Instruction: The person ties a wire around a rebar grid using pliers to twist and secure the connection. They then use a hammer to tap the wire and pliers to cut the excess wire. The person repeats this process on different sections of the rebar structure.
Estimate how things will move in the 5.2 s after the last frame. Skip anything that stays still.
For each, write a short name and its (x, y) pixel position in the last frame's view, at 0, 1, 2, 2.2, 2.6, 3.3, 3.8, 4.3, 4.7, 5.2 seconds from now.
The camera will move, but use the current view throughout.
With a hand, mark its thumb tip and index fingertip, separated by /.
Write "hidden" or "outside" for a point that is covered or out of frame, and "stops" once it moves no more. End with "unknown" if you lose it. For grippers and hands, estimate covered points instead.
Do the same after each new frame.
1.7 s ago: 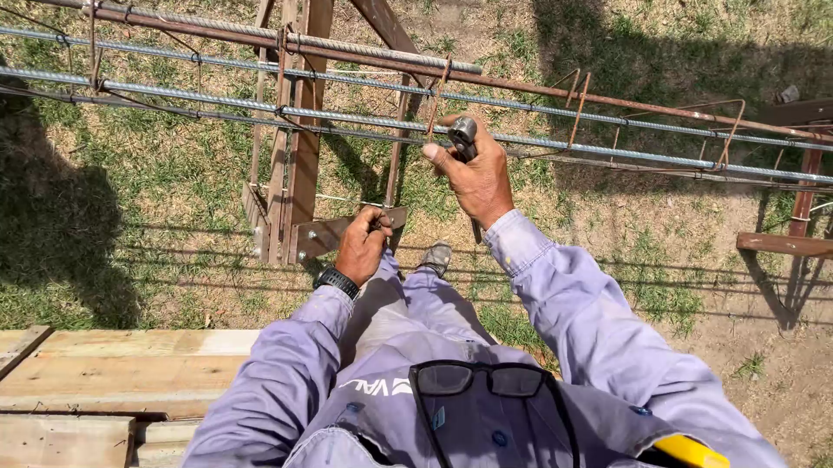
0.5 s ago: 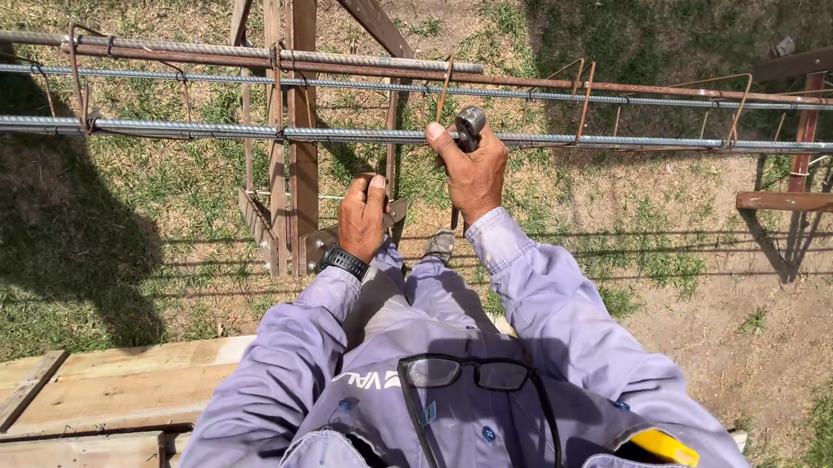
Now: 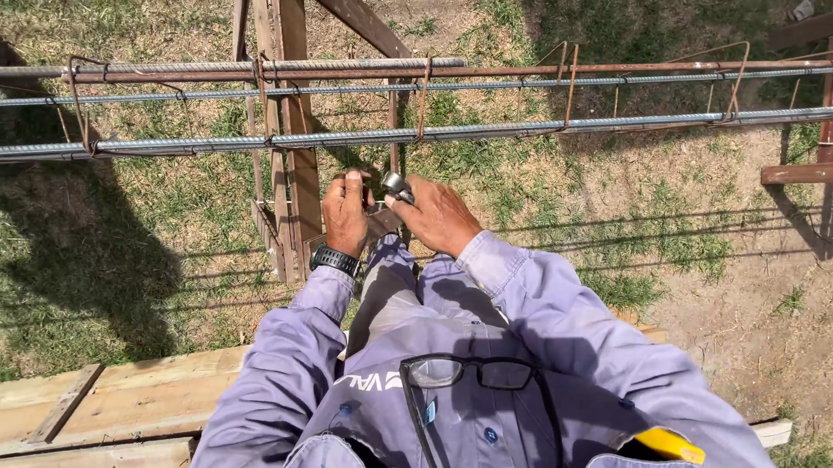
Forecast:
long steel end-cutting pliers: (404, 208) (410, 176) (490, 121) (480, 124) (482, 164) (459, 163) (499, 152) (487, 178) (457, 183) (453, 190)
thin tie wire: (357, 174) (343, 175) (426, 131) (428, 128) (431, 133) (434, 142) (437, 134) stops
left hand: (352, 170)/(371, 181) (339, 171)/(359, 182) (421, 143)/(422, 154) (426, 144)/(423, 122) (426, 140)/(425, 138) (432, 146)/(424, 136) (436, 139)/(424, 135) (432, 137)/(422, 140) (428, 138)/(420, 146) (430, 139)/(425, 139)
right hand: (397, 198)/(402, 198) (403, 163)/(405, 174) (456, 56)/(439, 77) (445, 50)/(433, 82) (438, 117)/(443, 114) (440, 151)/(445, 155) (465, 156)/(483, 134) (440, 137)/(440, 139) (448, 112)/(445, 108) (457, 107)/(439, 98)

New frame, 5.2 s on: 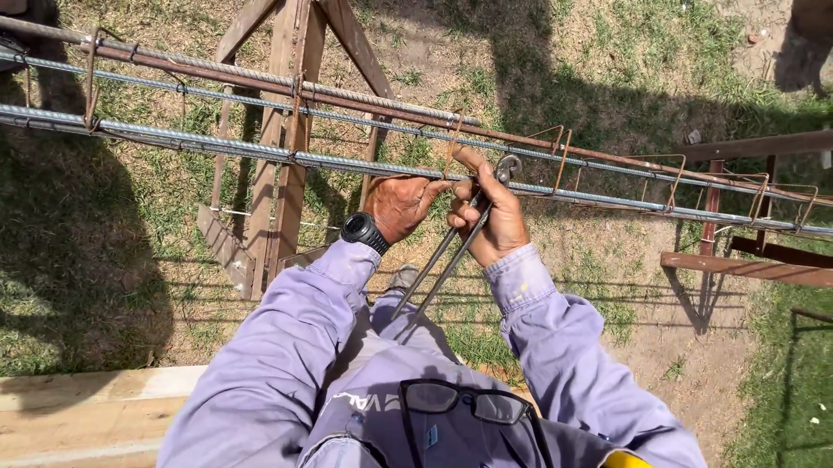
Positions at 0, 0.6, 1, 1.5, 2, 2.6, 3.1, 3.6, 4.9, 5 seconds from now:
long steel end-cutting pliers: (462, 234) (469, 225) (476, 217) (462, 184) (451, 168) (519, 202) (526, 278) (464, 272) (441, 253) (446, 253)
thin tie wire: (449, 181) (449, 181) (430, 184) (436, 187) (446, 189) (459, 192) (457, 192) (441, 189) (446, 201) hidden
left hand: (443, 185)/(435, 183) (440, 186)/(434, 178) (415, 196)/(427, 178) (434, 204)/(434, 182) (433, 181)/(420, 179) (435, 193)/(434, 201) (455, 192)/(453, 194) (439, 191)/(442, 202) (461, 227)/(435, 223) (475, 235)/(442, 226)
right hand: (481, 163)/(461, 152) (458, 169)/(453, 162) (441, 182)/(447, 173) (436, 177)/(449, 177) (430, 166)/(435, 161) (499, 201)/(493, 182) (526, 300)/(511, 314) (466, 299)/(449, 278) (426, 302)/(431, 304) (435, 307)/(436, 296)

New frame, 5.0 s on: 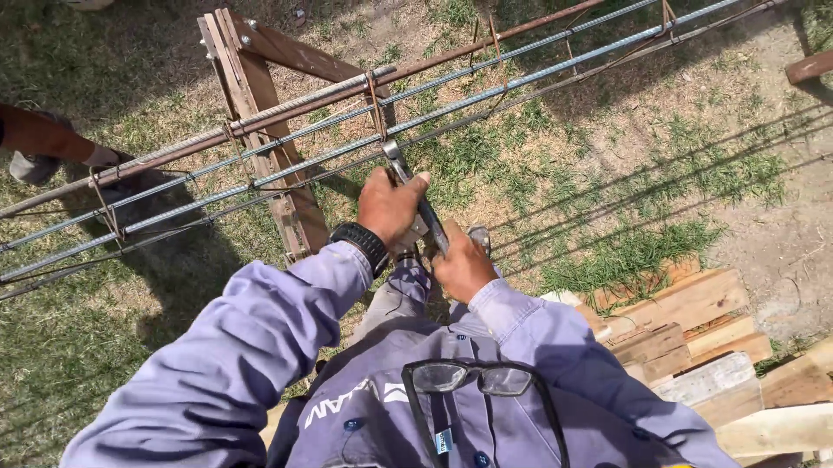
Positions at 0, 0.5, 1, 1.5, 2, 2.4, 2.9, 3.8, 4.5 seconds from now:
long steel end-cutting pliers: (420, 205) (431, 225) (438, 191) (434, 188) (432, 217) (436, 209) (432, 210) (492, 240) (587, 220)
left hand: (429, 176)/(405, 183) (421, 139)/(425, 171) (436, 152)/(429, 158) (440, 145)/(437, 170) (422, 159)/(418, 198) (421, 169)/(428, 193) (446, 185)/(445, 204) (485, 178)/(486, 204) (503, 158)/(520, 190)
right hand: (440, 257)/(436, 247) (425, 271)/(452, 212) (467, 243)/(472, 236) (454, 223)/(464, 215) (458, 272)/(453, 280) (456, 259)/(478, 274) (454, 283)/(461, 278) (487, 296)/(517, 266) (586, 286)/(607, 277)

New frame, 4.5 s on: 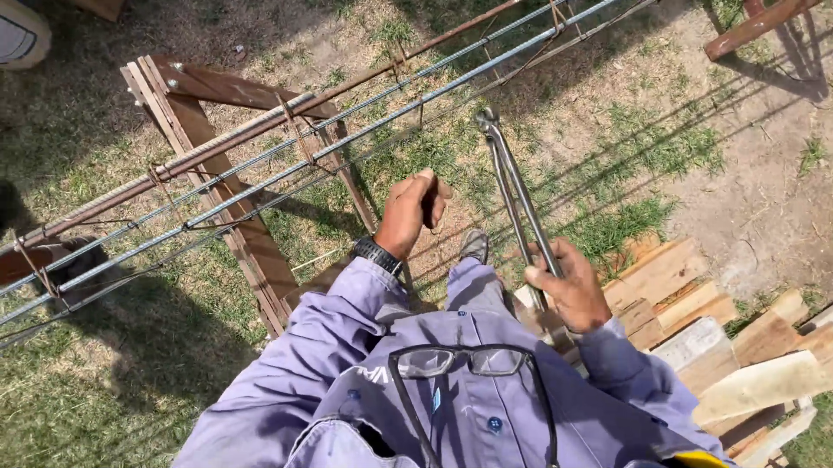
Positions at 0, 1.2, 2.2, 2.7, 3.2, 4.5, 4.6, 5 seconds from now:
long steel end-cutting pliers: (518, 214) (607, 179) (649, 193) (624, 233) (674, 201) outside outside outside
thin tie wire: (428, 179) (544, 190) (597, 206) hidden hidden outside outside outside
left hand: (428, 167)/(450, 195) (540, 184)/(535, 180) (590, 214)/(576, 234) (582, 254)/(578, 256) (647, 225)/(631, 243) outside outside outside
right hand: (527, 277)/(544, 266) (585, 197)/(579, 194) (634, 209)/(625, 212) (651, 236)/(642, 231) (671, 217)/(667, 216) outside outside outside

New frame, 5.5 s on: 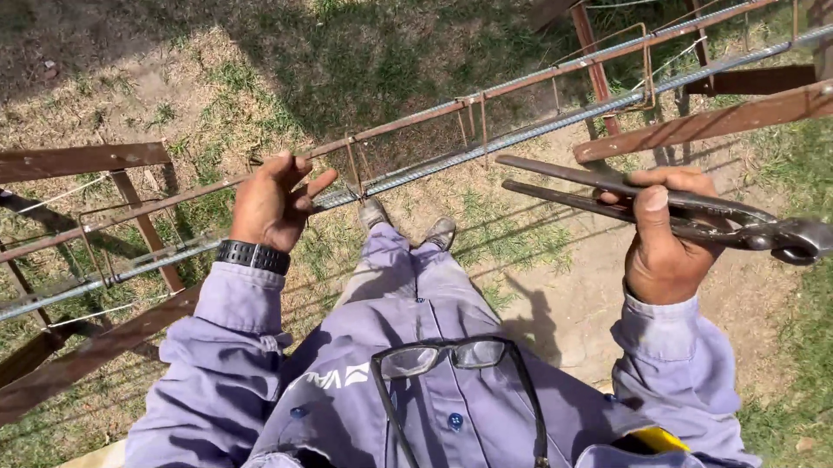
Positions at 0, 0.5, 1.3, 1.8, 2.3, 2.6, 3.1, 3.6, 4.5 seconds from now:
long steel end-cutting pliers: (664, 208) (515, 133) (465, 150) stops
thin tie wire: (284, 153) (292, 139) (294, 150) (292, 192) (288, 204) (285, 211) (280, 222) (325, 162) (346, 137)
left hand: (284, 157)/(290, 164) (296, 146)/(298, 153) (291, 153)/(301, 159) (293, 196)/(313, 205) unknown
right hand: (655, 189)/(668, 183) (507, 125)/(514, 116) (350, 117)/(378, 146) (341, 130)/(374, 140) (333, 130)/(376, 128) (341, 133)/(374, 132) (348, 119)/(368, 144) (351, 112)/(367, 132) (355, 125)/(347, 129)

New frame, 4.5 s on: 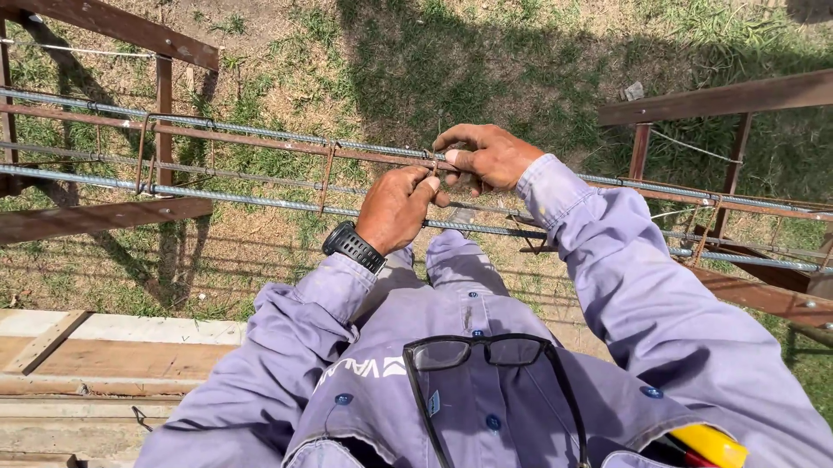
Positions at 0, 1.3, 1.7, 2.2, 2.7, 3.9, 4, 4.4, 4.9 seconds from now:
right hand: (447, 159)/(436, 156) (435, 144)/(437, 149) (449, 159)/(458, 168) (450, 176)/(453, 183) (442, 177)/(459, 164) (445, 173)/(459, 171) (447, 175)/(453, 171) (440, 168)/(445, 157) (438, 166)/(446, 154)

